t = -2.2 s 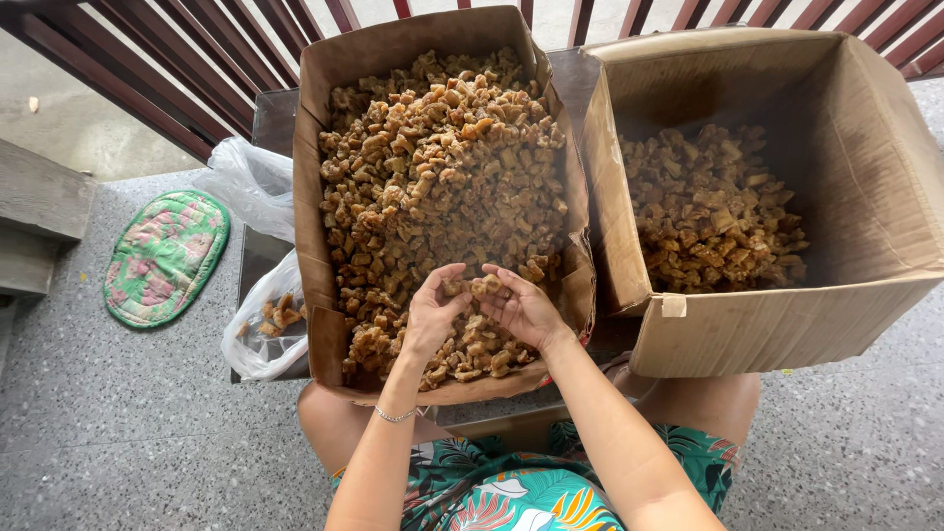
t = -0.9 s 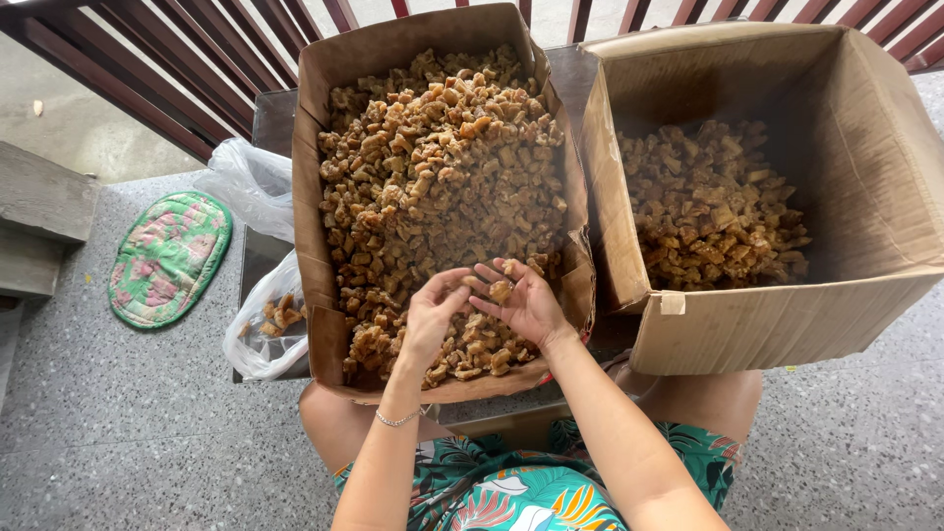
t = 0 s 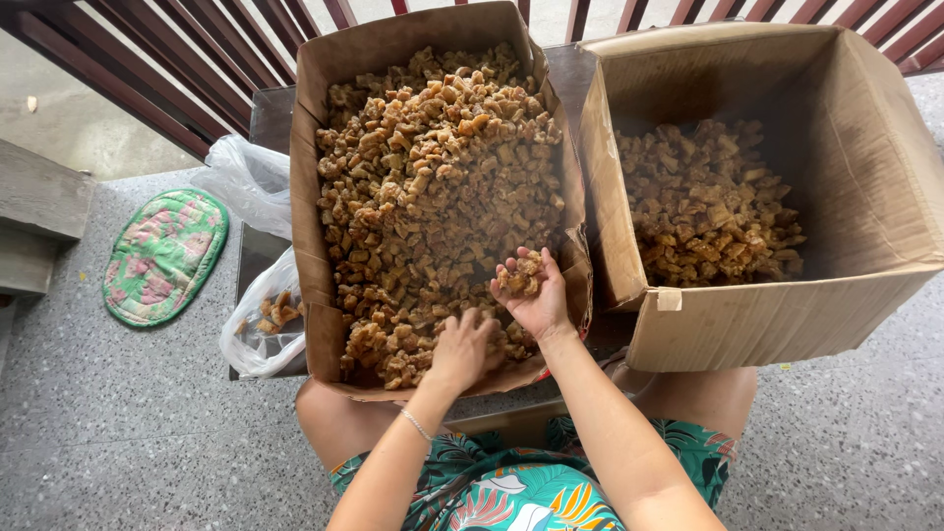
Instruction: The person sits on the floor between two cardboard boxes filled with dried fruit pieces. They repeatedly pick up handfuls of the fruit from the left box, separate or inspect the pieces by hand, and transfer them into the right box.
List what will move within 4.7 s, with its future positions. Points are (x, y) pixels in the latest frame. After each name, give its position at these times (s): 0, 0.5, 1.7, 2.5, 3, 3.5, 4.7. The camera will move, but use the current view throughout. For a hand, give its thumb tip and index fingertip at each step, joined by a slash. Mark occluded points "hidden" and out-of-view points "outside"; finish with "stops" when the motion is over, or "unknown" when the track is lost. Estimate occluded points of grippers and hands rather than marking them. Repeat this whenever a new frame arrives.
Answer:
handful of dried fruit pieces: (521, 277) (504, 281) (509, 276) (512, 271) (717, 182) hidden hidden
left hand: (493, 352)/(490, 318) (479, 271)/(491, 266) (430, 240)/(446, 236) (421, 285)/(418, 278) (465, 317)/(421, 275) (489, 342)/(481, 311) (450, 274)/(459, 266)
right hand: (545, 251)/(524, 253) (526, 254)/(493, 251) (536, 250)/(504, 242) (535, 237)/(510, 244) (744, 128)/(767, 113) (516, 237)/(513, 226) (492, 266)/(479, 262)

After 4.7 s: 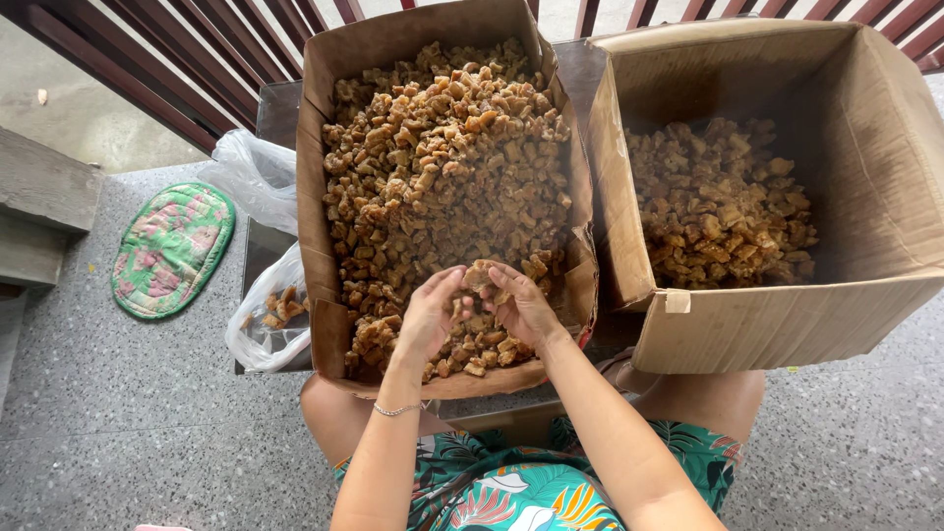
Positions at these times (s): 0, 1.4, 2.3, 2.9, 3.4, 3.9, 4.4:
handful of dried fruit pieces: (481, 280) (489, 291) (506, 290) (514, 291) (509, 295) (496, 296) (514, 284)
left hand: (455, 276)/(464, 268) (476, 270)/(474, 263) (489, 272)/(488, 264) (475, 275)/(480, 272) (435, 259)/(456, 247) (465, 264)/(470, 241) (504, 372)/(471, 334)
right hand: (498, 269)/(484, 264) (502, 264)/(477, 277) (521, 256)/(491, 256) (520, 259)/(498, 254) (515, 265)/(495, 261) (509, 259)/(476, 267) (539, 253)/(503, 254)

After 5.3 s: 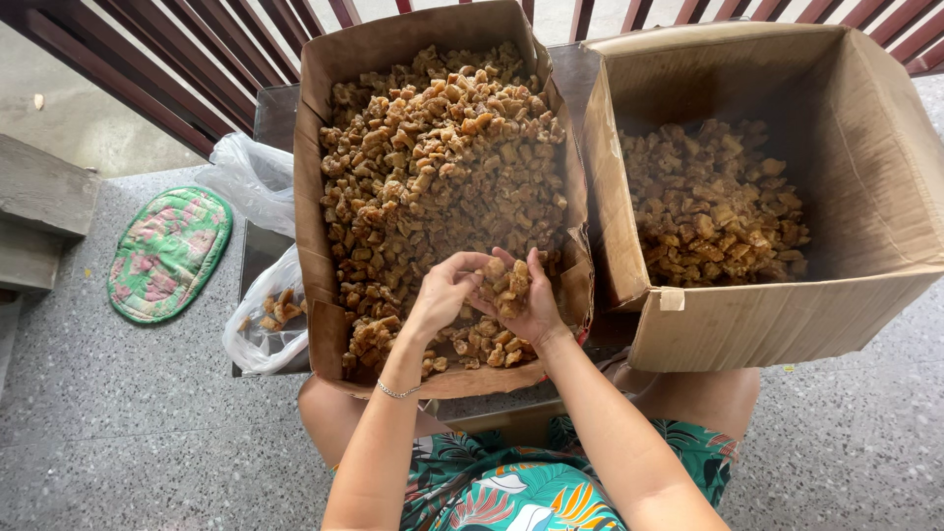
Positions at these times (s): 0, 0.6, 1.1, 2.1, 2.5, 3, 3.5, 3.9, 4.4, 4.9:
handful of dried fruit pieces: (507, 285) (506, 284) (495, 303) (499, 298) (504, 286) (514, 283) (514, 284) (512, 279) (539, 268) (527, 272)
left hand: (477, 277)/(488, 260) (479, 260)/(482, 239) (478, 278)/(477, 262) (481, 268)/(478, 255) (466, 253)/(463, 242) (508, 303)/(507, 280) (482, 272)/(501, 281) (509, 305)/(529, 283) (505, 324)/(511, 309) (469, 321)/(472, 307)
right hand: (536, 250)/(493, 250) (534, 251)/(490, 252) (492, 273)/(475, 263) (497, 266)/(483, 267) (518, 260)/(496, 254) (532, 253)/(502, 247) (530, 254)/(507, 253) (534, 254)/(504, 253) (565, 242)/(545, 235) (552, 245)/(527, 236)

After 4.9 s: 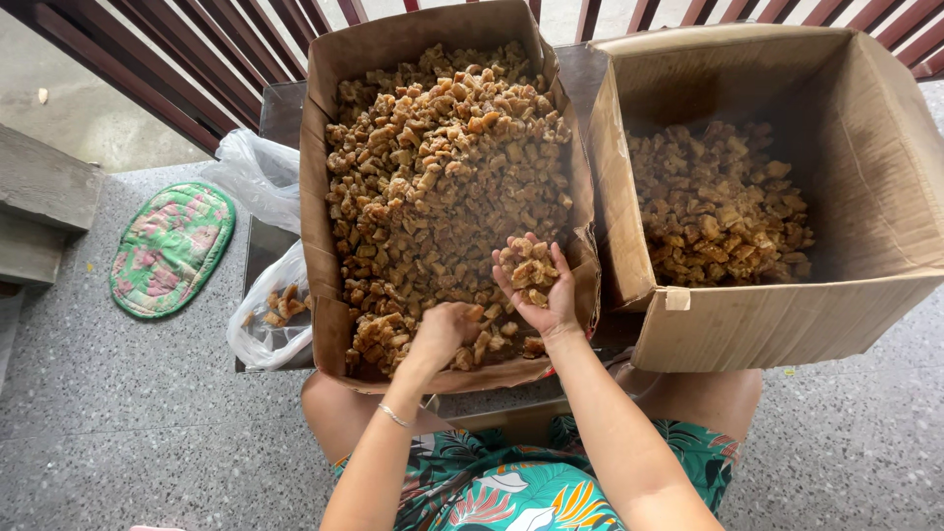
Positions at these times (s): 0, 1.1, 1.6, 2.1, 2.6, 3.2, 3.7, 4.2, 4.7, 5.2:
handful of dried fruit pieces: (529, 270) (514, 276) (513, 279) (520, 280) (542, 252) hidden hidden hidden hidden hidden
left hand: (471, 318)/(474, 304) (468, 260)/(477, 249) (455, 244)/(472, 272) (505, 281)/(503, 250) (442, 288)/(440, 282) (461, 302)/(437, 276) (479, 348)/(477, 326) (490, 264)/(494, 249) (457, 302)/(461, 287) (509, 346)/(517, 329)
right hand: (554, 244)/(530, 235) (541, 249)/(513, 243) (539, 250)/(509, 247) (535, 251)/(507, 250) (561, 214)/(544, 224) (755, 108)/(792, 91) (509, 264)/(509, 256) (525, 254)/(484, 260) (543, 252)/(499, 244) (543, 256)/(524, 249)

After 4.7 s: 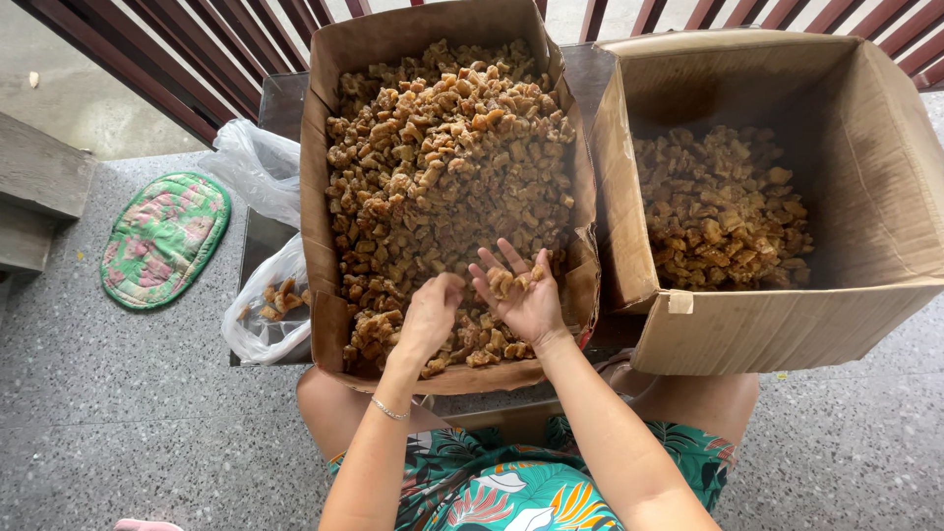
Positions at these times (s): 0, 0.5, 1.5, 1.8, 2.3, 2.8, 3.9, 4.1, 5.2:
left hand: (458, 298)/(462, 284) (508, 344)/(516, 327) (493, 266)/(493, 246) (479, 252)/(475, 236) (500, 275)/(501, 242) (458, 346)/(453, 310) (482, 279)/(519, 243) (474, 275)/(496, 236) (503, 298)/(500, 286)
right hand: (545, 250)/(501, 241) (544, 255)/(526, 247) (529, 253)/(497, 251) (528, 255)/(496, 248) (531, 256)/(496, 248) (537, 257)/(512, 247) (539, 252)/(504, 247) (542, 252)/(513, 247) (551, 254)/(520, 245)

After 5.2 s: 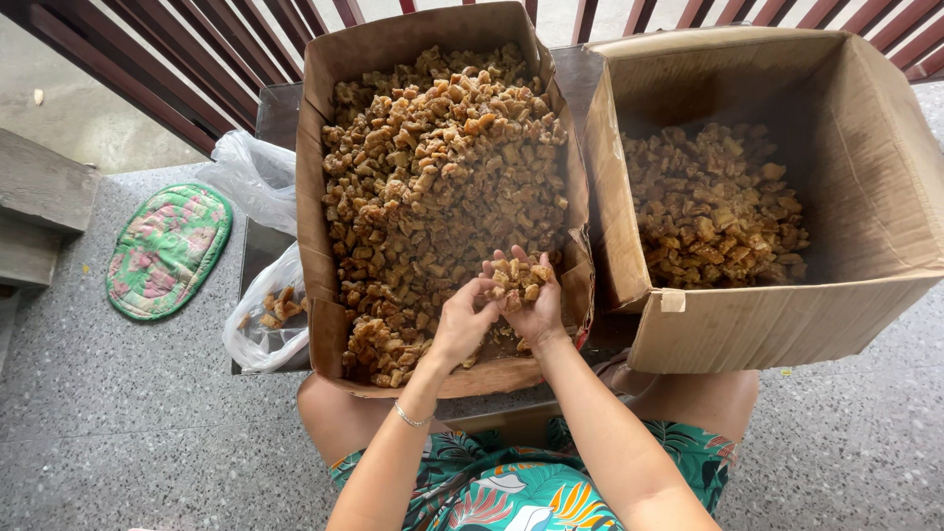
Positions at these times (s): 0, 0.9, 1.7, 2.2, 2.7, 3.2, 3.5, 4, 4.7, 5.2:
handful of dried fruit pieces: (516, 279) (515, 280) (710, 179) hidden hidden hidden hidden hidden hidden hidden
handful of dried fruit pieces: hidden hidden (471, 281) (482, 296) (475, 296) (504, 292) (520, 288) (526, 284) (522, 282) (517, 284)
left hand: (500, 301)/(497, 288) (482, 282)/(496, 283) (457, 274)/(470, 282) (481, 289)/(478, 286) (473, 295)/(470, 287) (505, 297)/(508, 270) (398, 265)/(380, 248) (445, 312)/(407, 276) (441, 305)/(444, 284) (488, 274)/(509, 260)
right hand: (547, 255)/(517, 247) (542, 256)/(515, 252) (764, 128)/(720, 129) (487, 301)/(474, 274) (478, 302)/(478, 279) (504, 261)/(490, 268) (524, 256)/(513, 263) (534, 257)/(520, 262) (534, 254)/(517, 256) (539, 249)/(501, 246)

